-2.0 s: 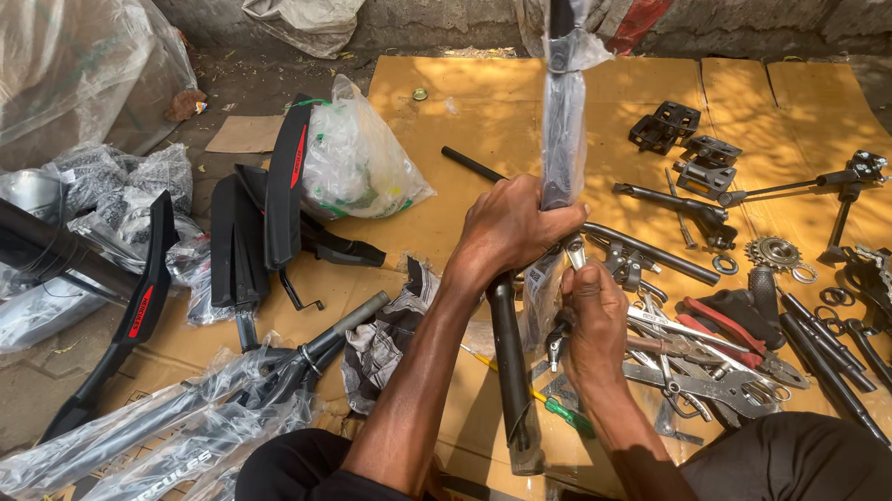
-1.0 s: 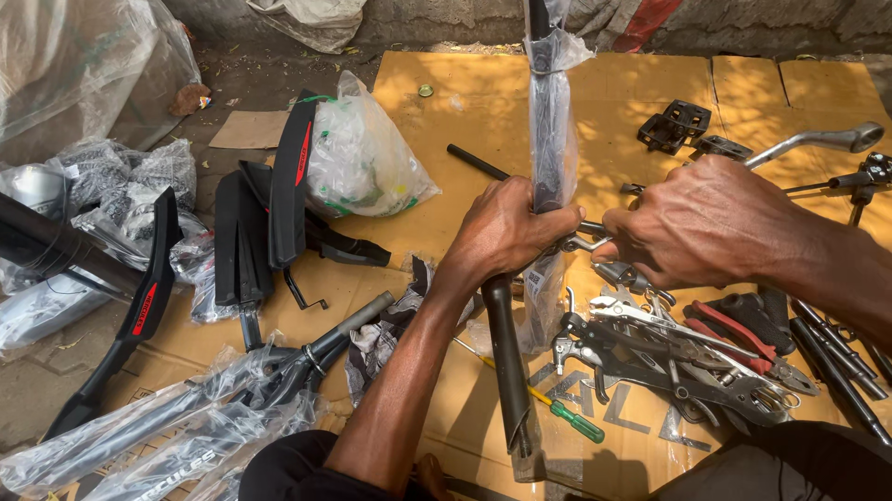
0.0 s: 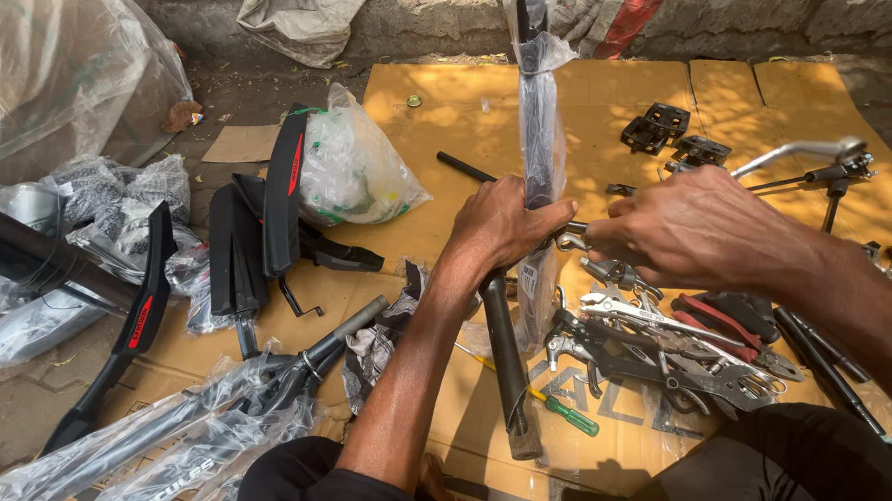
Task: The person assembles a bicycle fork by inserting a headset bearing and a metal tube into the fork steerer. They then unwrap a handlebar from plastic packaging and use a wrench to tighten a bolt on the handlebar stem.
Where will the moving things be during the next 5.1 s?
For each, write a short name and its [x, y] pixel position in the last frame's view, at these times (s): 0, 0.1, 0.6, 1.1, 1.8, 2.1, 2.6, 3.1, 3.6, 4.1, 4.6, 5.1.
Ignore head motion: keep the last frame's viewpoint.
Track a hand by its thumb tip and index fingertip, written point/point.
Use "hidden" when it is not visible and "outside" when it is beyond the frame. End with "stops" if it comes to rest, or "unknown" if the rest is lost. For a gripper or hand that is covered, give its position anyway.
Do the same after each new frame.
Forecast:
plastic-wrapped black handlebar with stem: [541, 225] [539, 221] [536, 223] [532, 218] [551, 220] [537, 220] [496, 209] [509, 213] [516, 215] [495, 216] [463, 215] [508, 218]
silver offset ring wrench: [711, 185] [692, 154] [688, 163] [561, 273] [704, 155] [646, 127] [607, 232] [565, 284] [640, 125] [614, 138] [533, 267] [645, 266]
left hand: [571, 208]/[534, 224] [572, 206]/[531, 225] [561, 209]/[528, 231] [560, 202]/[531, 229] [576, 204]/[546, 223] [564, 208]/[536, 222] [520, 197]/[494, 226] [527, 203]/[492, 226] [542, 202]/[503, 223] [511, 198]/[487, 231] [484, 186]/[466, 222] [528, 203]/[497, 228]
right hand: [634, 238]/[635, 243] [611, 237]/[637, 225] [616, 217]/[600, 207] [560, 260]/[552, 298] [620, 231]/[638, 224] [608, 216]/[598, 188] [526, 231]/[579, 246] [542, 278]/[547, 293] [573, 220]/[595, 200] [535, 200]/[586, 187] [502, 241]/[527, 274] [583, 279]/[590, 271]

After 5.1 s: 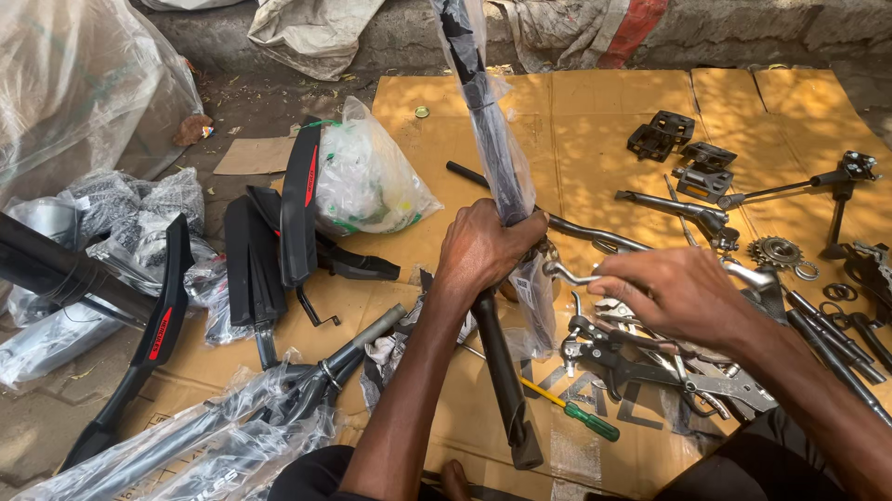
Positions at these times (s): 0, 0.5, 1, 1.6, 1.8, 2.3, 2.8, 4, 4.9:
plastic-wrapped black handlebar with stem: [521, 234] [519, 234] [516, 230] [502, 237] [478, 235] [468, 234] [496, 230] [511, 230] [495, 241]
silver offset ring wrench: [655, 278] [642, 150] [571, 129] [584, 138] [599, 175] [546, 283] [559, 286] [624, 157] [597, 271]
left hand: [541, 220]/[510, 243] [542, 219]/[506, 241] [542, 218]/[502, 237] [522, 220]/[484, 259] [503, 212]/[483, 249] [490, 205]/[471, 245] [514, 216]/[485, 241] [530, 214]/[498, 251] [518, 222]/[491, 259]
right hand: [596, 292]/[601, 284] [586, 248]/[597, 216] [572, 223]/[576, 198] [549, 197]/[603, 137] [550, 203]/[619, 177] [532, 275]/[547, 306] [533, 276]/[532, 268] [572, 198]/[639, 160] [567, 265]/[607, 289]

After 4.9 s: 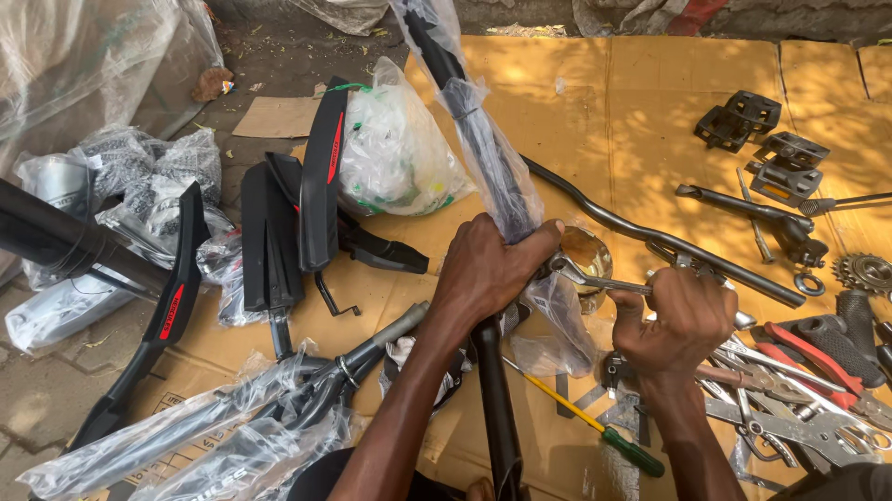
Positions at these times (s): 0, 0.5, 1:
plastic-wrapped black handlebar with stem: [530, 250] [464, 295] [333, 239]
silver offset ring wrench: [648, 292] [654, 413] [599, 477]
left hand: [560, 231]/[522, 269] [480, 259]/[462, 277] [295, 215]/[314, 224]
right hand: [613, 283]/[658, 313] [624, 434]/[651, 407] [646, 442]/[653, 440]

